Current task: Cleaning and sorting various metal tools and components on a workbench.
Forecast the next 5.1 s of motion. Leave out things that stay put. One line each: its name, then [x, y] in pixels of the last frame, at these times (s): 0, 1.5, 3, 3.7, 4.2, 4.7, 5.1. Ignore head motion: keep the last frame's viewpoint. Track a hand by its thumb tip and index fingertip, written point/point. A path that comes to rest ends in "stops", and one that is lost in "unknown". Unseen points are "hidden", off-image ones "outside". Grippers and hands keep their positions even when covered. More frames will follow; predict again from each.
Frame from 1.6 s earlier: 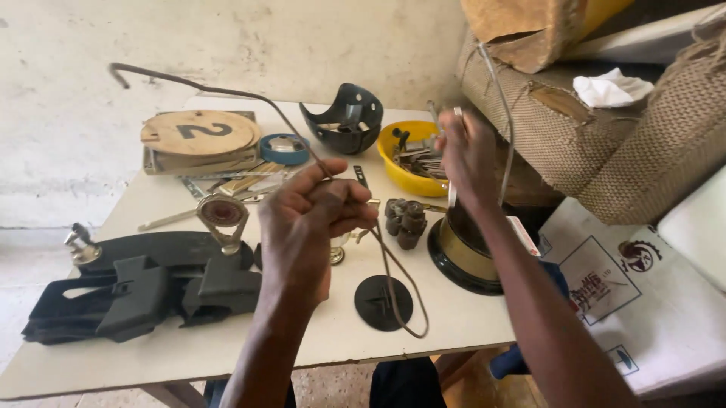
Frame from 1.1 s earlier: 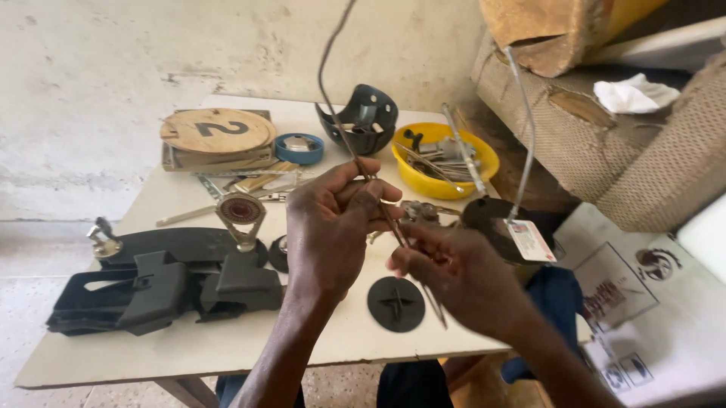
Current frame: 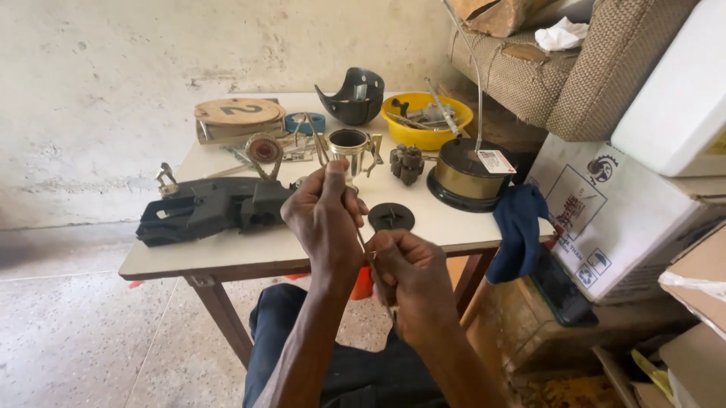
bent brown metal wire: [358, 236] [316, 247] [269, 241] [311, 237] [328, 281] [328, 291] [349, 278]
left hand: [340, 164]/[358, 196] [251, 139]/[282, 133] [164, 44]/[195, 70] [150, 98]/[155, 68] [189, 155]/[194, 207] [145, 242]/[174, 249] [210, 272]/[234, 265]
right hand: [380, 236]/[367, 251] [342, 204]/[329, 222] [291, 345]/[290, 354] [415, 217]/[408, 206] [431, 207]/[441, 213] [487, 196]/[468, 239] [491, 171]/[470, 213]

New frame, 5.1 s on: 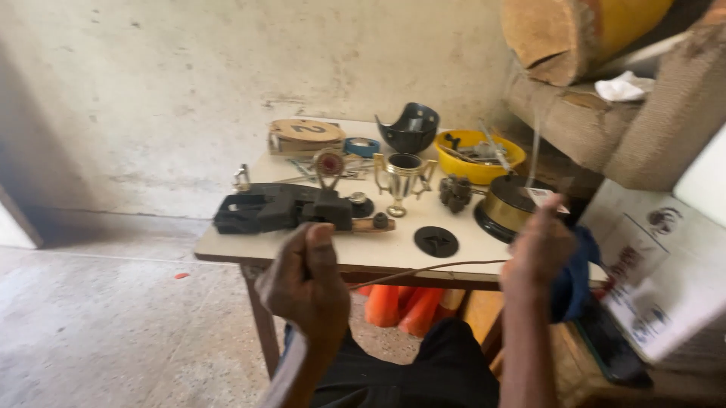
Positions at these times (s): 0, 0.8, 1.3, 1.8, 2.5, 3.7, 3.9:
bent brown metal wire: [417, 270] [388, 307] [361, 373] [420, 286] [376, 279] [384, 302] [371, 316]
left hand: [318, 234]/[331, 235] [286, 225]/[294, 207] [395, 267]/[411, 292] [410, 280]/[442, 305] [361, 280]/[385, 295] [251, 212]/[277, 198] [264, 216]/[287, 222]
right hand: [559, 196]/[533, 233] [496, 257]/[475, 262] [408, 270]/[407, 241] [441, 281]/[440, 253] [386, 268]/[386, 278] [512, 243]/[492, 241] [486, 250]/[483, 253]

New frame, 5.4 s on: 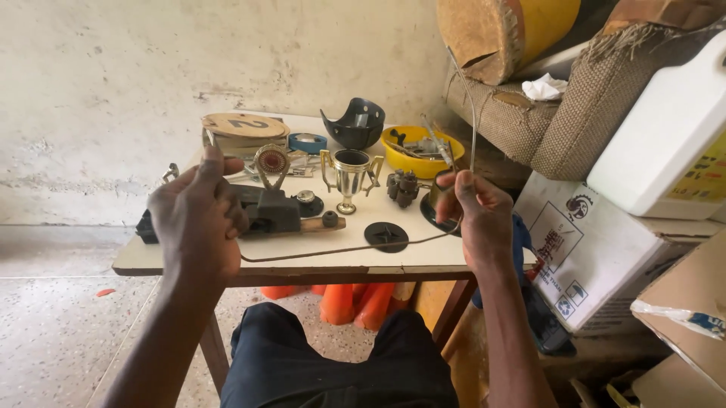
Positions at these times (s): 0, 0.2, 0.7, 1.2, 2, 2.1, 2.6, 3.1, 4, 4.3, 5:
bent brown metal wire: [346, 249] [347, 255] [344, 270] [363, 302] [357, 263] [367, 259] [386, 251] [390, 254] [388, 252] stops
left hand: [210, 149]/[246, 166] [217, 157]/[247, 172] [232, 179]/[246, 181] [369, 254]/[367, 252] [258, 195]/[268, 189] [285, 199]/[292, 190] [321, 214]/[316, 203] [332, 250]/[329, 247] [324, 245]/[320, 241] [325, 245]/[317, 240] [320, 245]/[313, 233]
right hand: [465, 171]/[440, 181] [471, 176]/[443, 193] [446, 201]/[431, 209] [396, 245]/[386, 254] [453, 224]/[442, 225] [464, 223]/[452, 222] [468, 225]/[458, 225] [467, 236]/[460, 229] [454, 239]/[461, 227] [457, 239]/[463, 224] [483, 221]/[482, 209]

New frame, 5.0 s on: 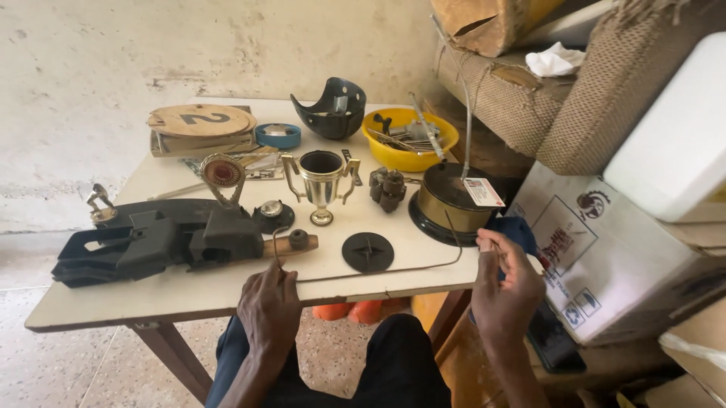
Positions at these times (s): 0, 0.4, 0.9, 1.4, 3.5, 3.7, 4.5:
bent brown metal wire: [369, 273] [349, 252] [339, 242] [374, 254] hidden hidden [386, 290]
flat slotted silver metal strip: [349, 165] [349, 165] [349, 165] [349, 160] [468, 176] [450, 183] [410, 220]
left hand: [290, 275]/[280, 260] [292, 271]/[284, 260] [289, 262]/[285, 264] [302, 287]/[309, 290] unknown
right hand: [486, 249]/[486, 233] [380, 130]/[370, 133] [346, 148]/[349, 149] [339, 168]/[347, 166] [470, 176]/[465, 170] [468, 192]/[460, 182] [446, 187]/[444, 191]

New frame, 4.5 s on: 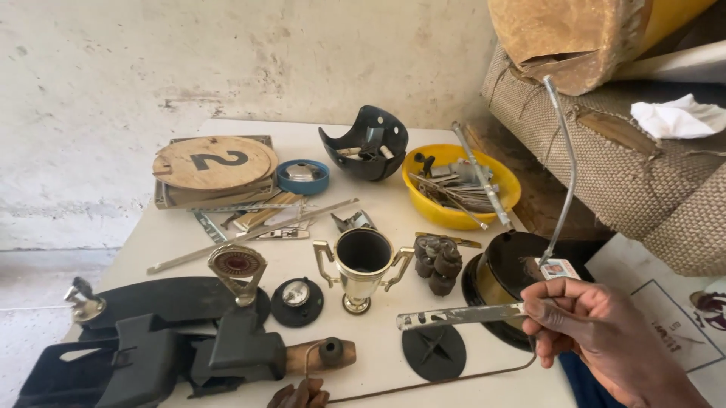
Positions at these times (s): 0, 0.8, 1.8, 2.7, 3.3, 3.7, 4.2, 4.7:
bent brown metal wire: [425, 384] [401, 379] [406, 381] [408, 380] [406, 381] [408, 386] [403, 387] [400, 383]
flat slotted silver metal strip: [465, 315] [471, 319] [468, 337] [470, 350] [468, 358] [477, 366] [469, 360] [457, 364]
left hand: [323, 389]/[323, 389] [309, 386]/[303, 380] [307, 386]/[302, 380] [312, 390]/[309, 380] [316, 385]/[316, 380] [316, 390]/[310, 379] [318, 388]/[312, 371] [319, 389]/[318, 373]
right hand: [531, 306]/[524, 302] [530, 326]/[517, 301] [534, 330]/[517, 313] [532, 361]/[522, 347] [526, 371]/[517, 353] [545, 369]/[544, 343] [485, 387]/[452, 353] [463, 374]/[453, 337]

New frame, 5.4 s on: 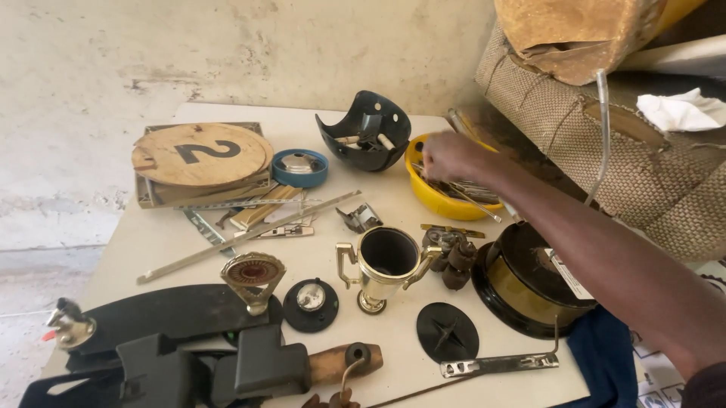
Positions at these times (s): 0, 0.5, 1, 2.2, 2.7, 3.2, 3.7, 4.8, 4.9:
bent brown metal wire: hidden hidden [432, 391] outside outside outside outside outside outside
shiny metal lever clip: hidden hidden [464, 178] [379, 392] [361, 394] [366, 386] [354, 402] outside outside
right hand: [434, 175]/[439, 181] [448, 191]/[440, 188] [493, 169]/[487, 193] outside outside outside outside [401, 407]/[391, 407] [402, 403]/[392, 403]

